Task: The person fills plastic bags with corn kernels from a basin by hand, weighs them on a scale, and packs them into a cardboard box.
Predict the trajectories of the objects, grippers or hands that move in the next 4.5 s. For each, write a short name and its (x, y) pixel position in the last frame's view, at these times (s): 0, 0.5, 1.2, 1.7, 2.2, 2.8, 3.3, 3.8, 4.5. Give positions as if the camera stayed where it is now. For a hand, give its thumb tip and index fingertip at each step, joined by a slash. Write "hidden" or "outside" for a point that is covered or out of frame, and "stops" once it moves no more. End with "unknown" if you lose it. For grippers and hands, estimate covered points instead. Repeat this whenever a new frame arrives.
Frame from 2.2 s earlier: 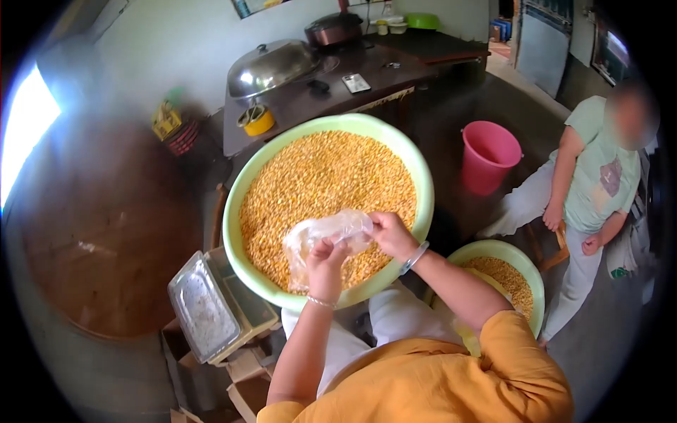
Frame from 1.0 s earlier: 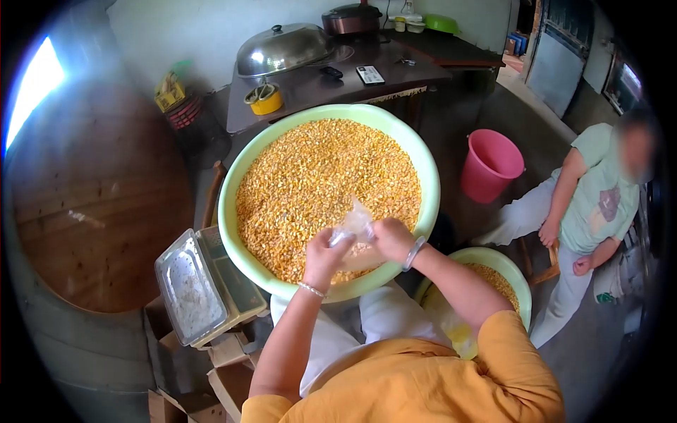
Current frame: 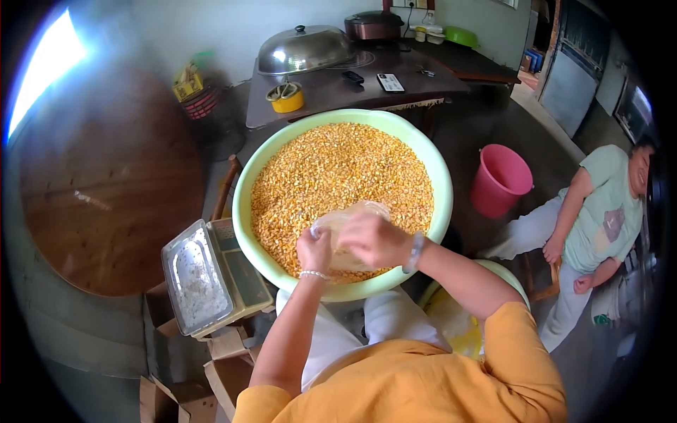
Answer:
clear plastic bag: (349, 233) (347, 232) (339, 228) (333, 228) (334, 226) (344, 229) stops
left hand: (324, 230)/(322, 233) (338, 230)/(340, 227) (348, 249)/(346, 237) (343, 253)/(343, 239) (344, 262)/(344, 254) (313, 234)/(306, 223) (316, 228)/(310, 228) stops
right hand: (355, 244)/(342, 235) (348, 234)/(338, 231) (362, 259)/(356, 246) (357, 239)/(352, 234) (352, 246)/(354, 241) (362, 253)/(360, 253) (393, 176)/(382, 168) (367, 217)/(372, 219) (373, 184)/(381, 193)

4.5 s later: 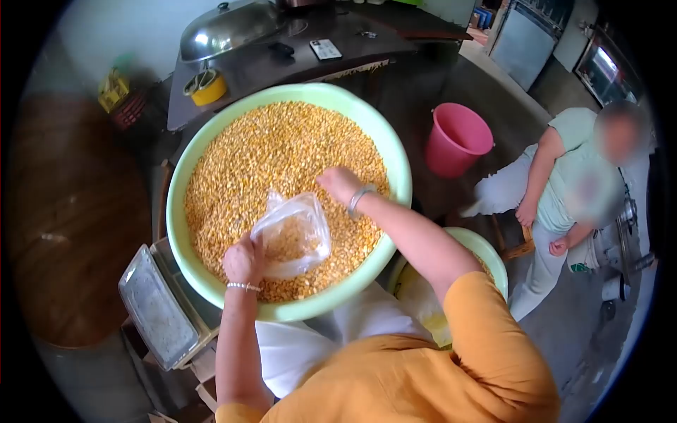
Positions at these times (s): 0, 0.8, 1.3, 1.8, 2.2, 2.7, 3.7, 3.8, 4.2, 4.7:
clear plastic bag: (292, 234) (274, 224) (274, 235) (274, 232) (288, 225) (284, 231) (277, 226) (274, 229) (276, 231) (280, 232)
left hand: (259, 235)/(251, 241) (266, 241)/(260, 252) (250, 237)/(237, 228) (291, 277)/(290, 272) (302, 266)/(294, 250) (256, 238)/(233, 230) (241, 246)/(239, 245) (241, 248)/(238, 245) (246, 247)/(242, 251) (253, 246)/(240, 234)
right hand: (314, 175)/(326, 183) (267, 212)/(262, 211) (294, 246)/(297, 243) (285, 218)/(284, 209) (320, 181)/(315, 173) (324, 217)/(330, 213) (262, 230)/(265, 231) (264, 232)/(263, 234) (280, 239)/(274, 237) (321, 217)/(323, 214)

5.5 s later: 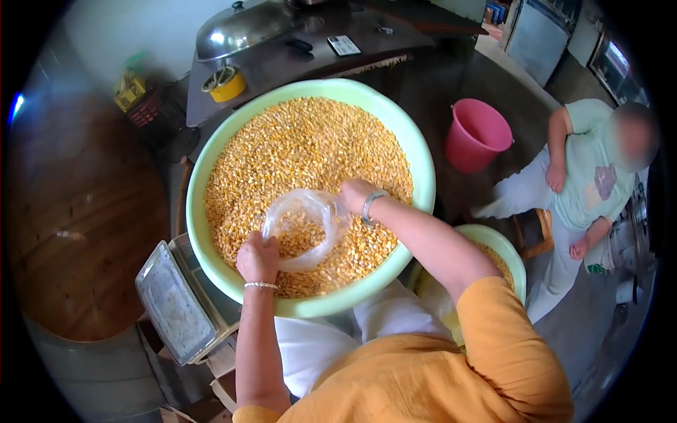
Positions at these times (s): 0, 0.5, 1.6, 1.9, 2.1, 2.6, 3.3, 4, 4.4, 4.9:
clear plastic bag: (305, 227) (298, 230) (309, 230) (318, 221) (312, 221) (313, 219) (297, 221) (297, 223) (298, 226) (297, 230)
left hand: (273, 239)/(264, 245) (262, 238)/(259, 238) (285, 239)/(285, 227) (333, 229)/(345, 217) (332, 227)/(333, 215) (328, 229)/(321, 224) (269, 244)/(248, 237) (271, 251)/(259, 243) (266, 248)/(260, 253) (259, 245)/(255, 250)
right hand: (338, 200)/(347, 202) (281, 218)/(286, 225) (347, 200)/(349, 202) (334, 213)/(338, 216) (334, 209)/(335, 214) (331, 203)/(331, 208) (347, 172)/(339, 176) (353, 206)/(360, 203) (345, 202)/(358, 207) (260, 218)/(268, 226)

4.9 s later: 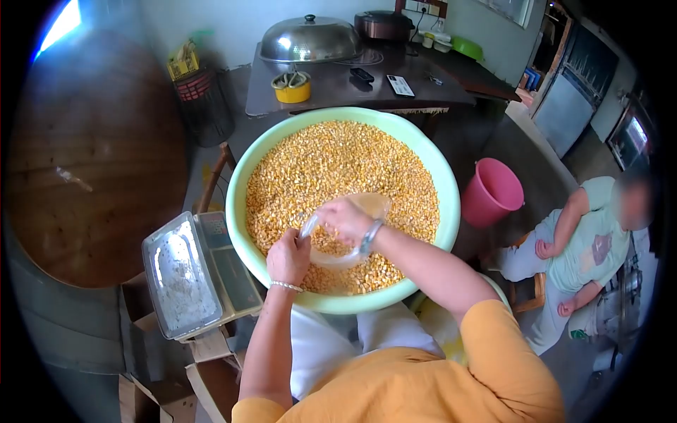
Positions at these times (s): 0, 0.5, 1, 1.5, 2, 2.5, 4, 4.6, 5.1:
right hand: (318, 211)/(322, 220) (344, 224)/(335, 225) (357, 242)/(347, 243) (375, 232)/(379, 231) (375, 223)/(380, 225) (323, 223)/(328, 231) (445, 167)/(437, 169) (378, 239)/(382, 240) (378, 243)/(384, 247)

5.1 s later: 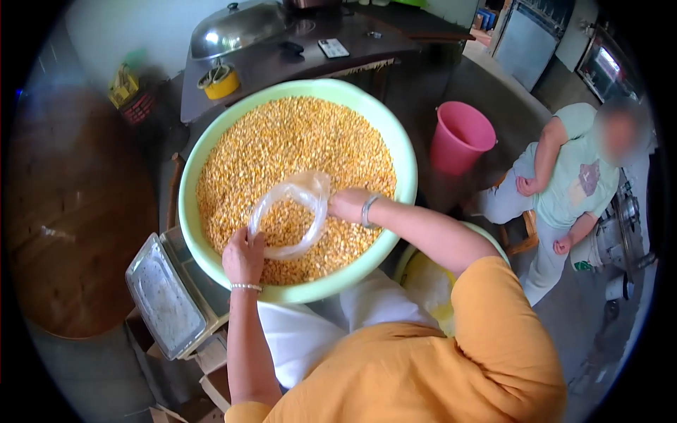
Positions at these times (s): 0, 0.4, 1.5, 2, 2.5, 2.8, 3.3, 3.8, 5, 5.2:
clear plastic bag: (290, 215) (292, 213) (284, 220) (288, 222) (288, 221) (290, 222) (279, 232) (284, 218) (291, 214) (290, 215)
left hand: (259, 235)/(252, 236) (270, 242)/(259, 221) (261, 234)/(251, 224) (253, 234)/(240, 216) (253, 229)/(248, 231) (260, 233)/(253, 233) (248, 231)/(247, 233) (259, 235)/(249, 228) (257, 233)/(251, 237) (258, 232)/(252, 237)
right hand: (330, 220)/(340, 221) (326, 179)/(334, 187) (316, 257)/(306, 261) (326, 172)/(317, 170) (312, 207)/(322, 201) (314, 192)/(319, 193) (259, 214)/(269, 220) (281, 203)/(274, 206) (317, 207)/(320, 203) (316, 198)/(319, 193)

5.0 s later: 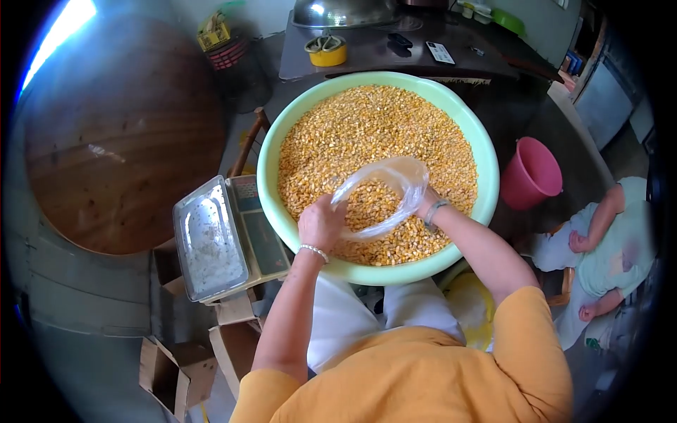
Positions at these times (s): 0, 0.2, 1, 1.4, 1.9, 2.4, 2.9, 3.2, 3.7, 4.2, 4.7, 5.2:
right hand: (401, 198)/(403, 195) (401, 190)/(403, 186) (356, 181)/(356, 187) (386, 253)/(383, 248) (428, 168)/(426, 164) (409, 202)/(418, 203) (416, 149)/(420, 164) (340, 193)/(345, 200) (369, 198)/(360, 200) (414, 186)/(416, 185) (405, 192)/(410, 194) (413, 163)/(414, 173)

